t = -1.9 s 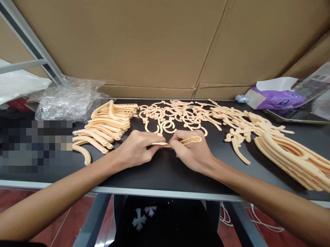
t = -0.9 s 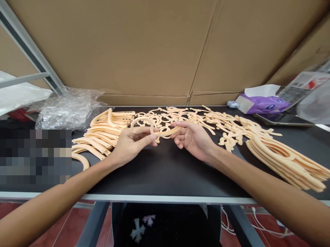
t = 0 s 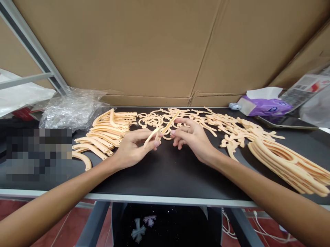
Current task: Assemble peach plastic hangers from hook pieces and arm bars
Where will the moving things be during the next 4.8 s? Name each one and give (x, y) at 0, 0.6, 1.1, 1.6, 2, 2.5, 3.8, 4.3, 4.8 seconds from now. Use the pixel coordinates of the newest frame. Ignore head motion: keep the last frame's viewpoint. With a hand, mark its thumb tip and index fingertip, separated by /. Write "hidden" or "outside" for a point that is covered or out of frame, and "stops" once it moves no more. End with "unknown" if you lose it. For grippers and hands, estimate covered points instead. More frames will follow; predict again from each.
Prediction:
peach plastic hanger with hook: (159, 133) (165, 130) (166, 131) (165, 127) (168, 124) (173, 130) (145, 118) (157, 124) (158, 123)
peach hanger arm bar: (78, 156) (78, 156) (75, 158) (149, 158) (176, 141) (173, 142) (173, 142) (171, 142) (177, 130)
left hand: (160, 143)/(163, 140) (122, 148)/(132, 141) (86, 187)/(96, 166) (169, 189)/(168, 165) (194, 158)/(190, 144) (171, 135)/(177, 129) (163, 128)/(163, 130) (161, 134)/(165, 129) (161, 131)/(163, 130)
right hand: (170, 131)/(174, 122) (180, 121)/(179, 125) (180, 120)/(180, 124) (183, 116)/(182, 120) (188, 114)/(186, 118) (179, 124)/(177, 129) (180, 117)/(180, 124) (174, 139)/(172, 143) (173, 130)/(170, 128)

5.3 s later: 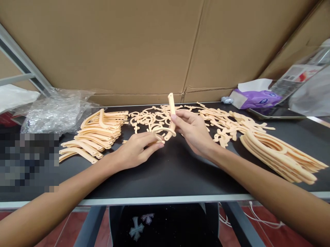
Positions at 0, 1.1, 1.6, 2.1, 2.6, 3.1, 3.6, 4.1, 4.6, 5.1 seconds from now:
peach plastic hanger with hook: (159, 136) (157, 138) (157, 137) (158, 138) (157, 141) (157, 141) (158, 141) (158, 139) (155, 128) (145, 121)
peach hanger arm bar: (173, 115) (192, 123) (185, 130) (186, 129) (185, 133) (184, 136) (184, 135) (189, 132) (177, 129) (174, 126)
left hand: (161, 145)/(162, 145) (154, 137)/(157, 135) (148, 139)/(158, 138) (151, 140)/(160, 137) (154, 141)/(158, 140) (155, 143)/(159, 141) (149, 142)/(157, 141) (153, 142)/(156, 139) (154, 137)/(154, 133) (150, 131)/(151, 123)
right hand: (169, 115)/(169, 118) (165, 128)/(167, 129) (161, 132)/(161, 133) (163, 133)/(162, 132) (164, 134)/(160, 136) (164, 137)/(160, 140) (163, 136)/(160, 139) (163, 136)/(163, 139) (165, 129)/(165, 131) (190, 99)/(184, 108)

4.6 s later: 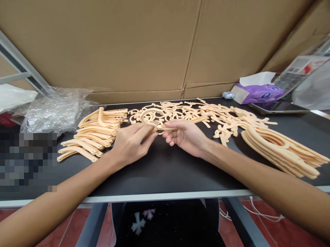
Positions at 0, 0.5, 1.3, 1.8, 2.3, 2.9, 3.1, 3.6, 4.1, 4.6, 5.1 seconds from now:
peach plastic hanger with hook: (155, 126) (144, 118) (152, 123) (158, 132) (158, 131) (158, 132) (158, 131) (157, 131) (157, 134) (157, 136) (156, 143)
peach hanger arm bar: (177, 126) (174, 123) (176, 141) (178, 141) (178, 142) (178, 142) (178, 141) (177, 139) (177, 141) stops
notched peach hanger end piece: hidden hidden hidden hidden hidden hidden hidden (203, 104) (190, 105) (190, 109) (190, 110)
left hand: (154, 134)/(154, 130) (150, 129)/(151, 120) (154, 133)/(154, 128) (156, 138)/(161, 128) (155, 137)/(164, 130) (156, 137)/(164, 131) (155, 137)/(163, 130) (155, 138)/(162, 131) (154, 138)/(160, 132) (158, 140)/(157, 135) (165, 146)/(170, 139)
right hand: (165, 126)/(165, 128) (190, 95)/(184, 104) (199, 118)/(191, 117) (185, 118)/(182, 119) (183, 113)/(182, 117) (191, 108)/(189, 116) (207, 112)/(203, 115) (202, 114)/(199, 116) (194, 107)/(191, 110) (189, 111)/(186, 110) (190, 110)/(186, 107)

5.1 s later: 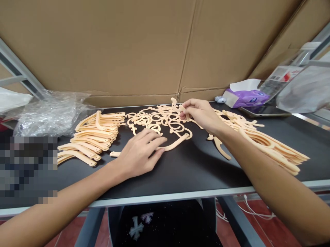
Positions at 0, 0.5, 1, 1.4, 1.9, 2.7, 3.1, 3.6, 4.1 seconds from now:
peach plastic hanger with hook: (154, 145) (152, 155) (153, 147) (150, 145) (152, 145) (159, 144) (159, 140) stops
peach hanger arm bar: (175, 143) (178, 153) (178, 152) (175, 152) (175, 151) (185, 153) (188, 154) stops
notched peach hanger end piece: (186, 113) (182, 113) (181, 112) (184, 118) (197, 147) (200, 149) (201, 142) (203, 142) (206, 150)
left hand: (162, 148)/(167, 141) (173, 162)/(174, 154) (164, 151)/(166, 153) (160, 149)/(162, 153) (166, 152)/(164, 151) (180, 152)/(175, 153) (188, 153)/(184, 154) (185, 152)/(184, 154) (185, 151)/(185, 154)
right hand: (185, 114)/(181, 110) (184, 117)/(181, 120) (177, 111)/(177, 116) (178, 118)/(182, 123) (192, 149)/(198, 157) (195, 149)/(206, 156) (196, 142)/(205, 149) (199, 142)/(207, 150) (202, 150)/(212, 157)

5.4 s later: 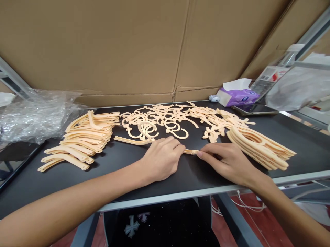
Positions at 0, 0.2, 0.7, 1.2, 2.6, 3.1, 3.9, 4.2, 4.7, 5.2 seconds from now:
notched peach hanger end piece: (203, 153) (202, 152) (201, 153) (201, 152) (199, 153) (203, 152) (211, 150) stops
notched peach hanger end piece: hidden hidden hidden hidden hidden hidden hidden (194, 120) (195, 117) (177, 99)
right hand: (198, 152)/(202, 161) (197, 150)/(201, 159) (196, 151)/(208, 162) (195, 151)/(213, 160) (196, 152)/(210, 161) (201, 151)/(207, 158) (192, 121)/(198, 126) (193, 121)/(197, 126) (198, 118)/(202, 121) (180, 101)/(184, 107)

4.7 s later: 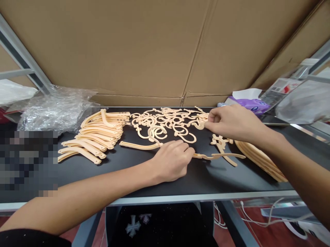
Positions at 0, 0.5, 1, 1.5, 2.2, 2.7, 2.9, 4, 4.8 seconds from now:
peach plastic hanger with hook: (161, 145) (161, 145) (162, 146) (160, 143) (175, 121) (174, 122) (180, 119) (179, 109) (194, 107)
peach hanger arm bar: (194, 155) (194, 155) (196, 155) (193, 151) (188, 140) (188, 143) (193, 140) hidden (228, 115)
notched peach hanger end piece: (221, 155) (220, 155) (211, 159) (210, 159) (216, 163) (215, 164) (220, 163) hidden (266, 119)
notched peach hanger end piece: (205, 122) (190, 103) (150, 142) (144, 139) (162, 100) (148, 118) (153, 102) (156, 118) (147, 112)
left hand: (188, 155)/(186, 158) (189, 154)/(186, 158) (186, 156)/(195, 150) (187, 155)/(195, 151) (166, 93)/(159, 106) (154, 101)/(149, 109) (169, 115)/(155, 111) (164, 120)/(155, 122) (155, 106)/(150, 105)
right hand: (208, 123)/(212, 127) (193, 106)/(196, 111) (161, 139)/(168, 144) (154, 135)/(160, 140) (176, 105)/(181, 113) (174, 111)/(179, 116) (181, 106)/(188, 112) (171, 113)/(174, 107) (190, 108)/(187, 107)

